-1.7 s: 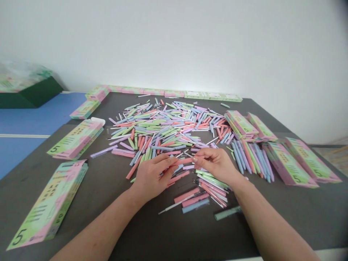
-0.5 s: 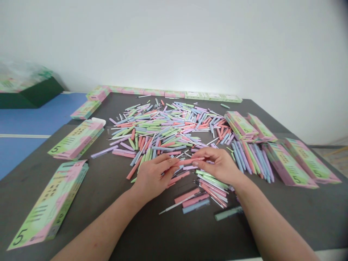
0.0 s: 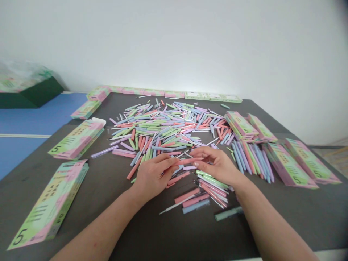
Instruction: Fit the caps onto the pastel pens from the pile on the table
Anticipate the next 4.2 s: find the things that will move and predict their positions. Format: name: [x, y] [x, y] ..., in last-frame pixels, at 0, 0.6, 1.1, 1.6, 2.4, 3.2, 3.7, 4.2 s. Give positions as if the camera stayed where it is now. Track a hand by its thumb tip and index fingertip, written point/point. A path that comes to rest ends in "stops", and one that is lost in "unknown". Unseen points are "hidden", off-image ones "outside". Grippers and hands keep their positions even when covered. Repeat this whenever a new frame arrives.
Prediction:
pink pen: [186, 161] [183, 159] [181, 155] [181, 155] [181, 154] [174, 156] [179, 157] [226, 137]
left hand: [177, 167]/[179, 162] [174, 162]/[174, 152] [167, 155]/[168, 156] [165, 157]/[168, 154] [164, 153]/[166, 150] [161, 151]/[162, 142] [170, 157]/[167, 141] [164, 158]/[163, 144]
right hand: [193, 163]/[191, 161] [193, 159]/[192, 158] [195, 156]/[193, 155] [195, 155]/[194, 158] [194, 156]/[193, 159] [187, 167]/[183, 169] [188, 165]/[188, 169] [229, 144]/[229, 148]

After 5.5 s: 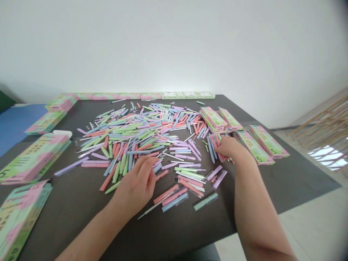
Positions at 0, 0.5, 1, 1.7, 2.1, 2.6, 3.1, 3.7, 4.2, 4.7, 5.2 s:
pink pen front barrel: hidden hidden hidden hidden hidden [196, 134] [172, 148] hidden hidden hidden hidden
left hand: [151, 169]/[160, 161] [152, 170]/[160, 163] [149, 172]/[158, 166] [150, 173]/[158, 168] [150, 173]/[158, 168] [150, 173]/[157, 169] [155, 169]/[160, 155] [151, 166]/[155, 164] [150, 165]/[154, 164] [148, 164]/[152, 160] [147, 163]/[151, 160]
right hand: [219, 149]/[220, 152] [210, 130]/[208, 130] [194, 128]/[197, 127] [191, 124]/[195, 132] [195, 134]/[198, 137] [195, 139]/[197, 136] [167, 155]/[166, 157] [187, 128]/[189, 129] unknown

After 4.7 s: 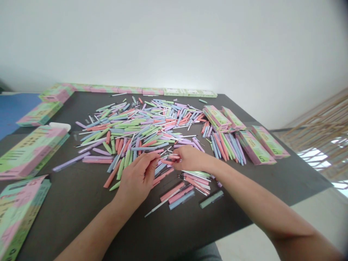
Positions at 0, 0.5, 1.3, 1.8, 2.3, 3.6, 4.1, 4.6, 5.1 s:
pink pen front barrel: hidden hidden hidden [158, 161] [163, 166] [166, 167] [166, 167] [165, 169] [165, 169]
pink pen rear barrel: [174, 157] hidden hidden [185, 154] [191, 161] [194, 164] [195, 168] [193, 160] [190, 159]
left hand: [156, 160]/[161, 157] [155, 160]/[159, 157] [155, 159]/[158, 157] [157, 164]/[161, 162] [159, 169]/[165, 165] [160, 171]/[166, 166] [160, 172]/[166, 166] [162, 172]/[166, 167] [161, 173]/[166, 169]
right hand: [174, 164]/[179, 164] [171, 153]/[171, 155] [171, 152]/[171, 153] [170, 159]/[166, 156] [171, 166]/[168, 163] [172, 167]/[170, 163] stops

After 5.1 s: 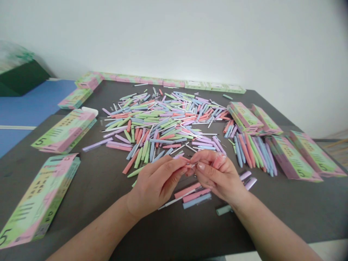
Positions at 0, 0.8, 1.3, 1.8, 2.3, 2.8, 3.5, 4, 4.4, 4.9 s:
pink pen front barrel: [186, 167] [186, 165] [184, 164] [183, 164] [179, 157] [178, 156] [175, 153] [176, 153] [172, 153] [162, 146]
pink pen rear barrel: [219, 160] [217, 168] [216, 165] [213, 164] [202, 159] [199, 154] [187, 158] [185, 160] [183, 159] [187, 161]
left hand: [182, 170]/[187, 166] [183, 168]/[186, 162] [181, 167]/[185, 161] [181, 168]/[187, 163] [177, 162]/[180, 159] [176, 161]/[179, 159] [173, 157]/[178, 152] [174, 161]/[183, 146] [179, 158]/[181, 153] [167, 151]/[169, 151]
right hand: [198, 165]/[191, 161] [193, 167]/[192, 162] [190, 166]/[190, 163] [189, 167]/[189, 163] [201, 153]/[192, 155] [206, 154]/[205, 152] [190, 159]/[185, 162] [188, 161]/[181, 162] [188, 159]/[177, 157] [191, 159]/[188, 158]

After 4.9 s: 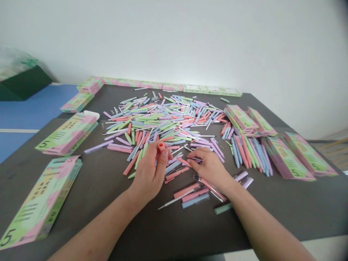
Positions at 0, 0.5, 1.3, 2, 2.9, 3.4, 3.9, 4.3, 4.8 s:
pink pen front barrel: [162, 147] [160, 146] [160, 146] [151, 143] [153, 142] [171, 147] [175, 152] [178, 157] [176, 158]
pink pen rear barrel: [185, 162] [187, 167] [186, 166] [187, 144] [193, 142] [208, 148] [221, 147] [208, 151] [198, 149]
white ink refill: hidden hidden hidden hidden [187, 137] [203, 151] [201, 145] [194, 148] [187, 148]
left hand: [166, 152]/[168, 152] [164, 151]/[167, 152] [164, 151]/[165, 151] [156, 147]/[159, 147] [155, 146]/[158, 145] [170, 153]/[175, 146] [175, 159]/[180, 151] [179, 164]/[187, 151] [179, 163]/[185, 154]
right hand: [190, 160]/[187, 159] [192, 162]/[188, 162] [187, 166]/[189, 167] [187, 148]/[185, 150] [189, 148]/[187, 148] [202, 148]/[193, 147] [207, 141]/[199, 141] [190, 149]/[189, 159] [182, 147]/[184, 158]

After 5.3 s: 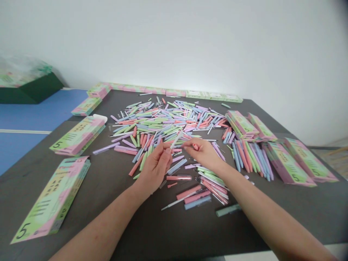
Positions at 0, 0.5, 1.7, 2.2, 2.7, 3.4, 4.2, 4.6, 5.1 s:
pink pen front barrel: [167, 151] [166, 149] [174, 154] [177, 160] [178, 162] [179, 162] [181, 164] stops
pink pen rear barrel: [195, 146] [187, 158] [212, 144] [234, 146] [235, 149] [224, 151] stops
white ink refill: [176, 141] [173, 138] [185, 146] [188, 152] [191, 154] [192, 155] stops
small pink pen plunger: hidden hidden [196, 140] [206, 142] [206, 143] [203, 149] [206, 146] stops
left hand: [172, 149]/[174, 155] [170, 148]/[172, 153] [175, 155]/[176, 161] [178, 160]/[178, 166] [179, 161]/[179, 167] [180, 162]/[180, 167] [185, 166]/[187, 164] [184, 166]/[186, 165] [187, 165]/[190, 170]
right hand: [186, 148]/[182, 149] [186, 158]/[179, 159] [196, 143]/[191, 140] [217, 138]/[213, 136] [214, 143]/[211, 141] [203, 149]/[199, 149] [204, 145]/[199, 149] stops

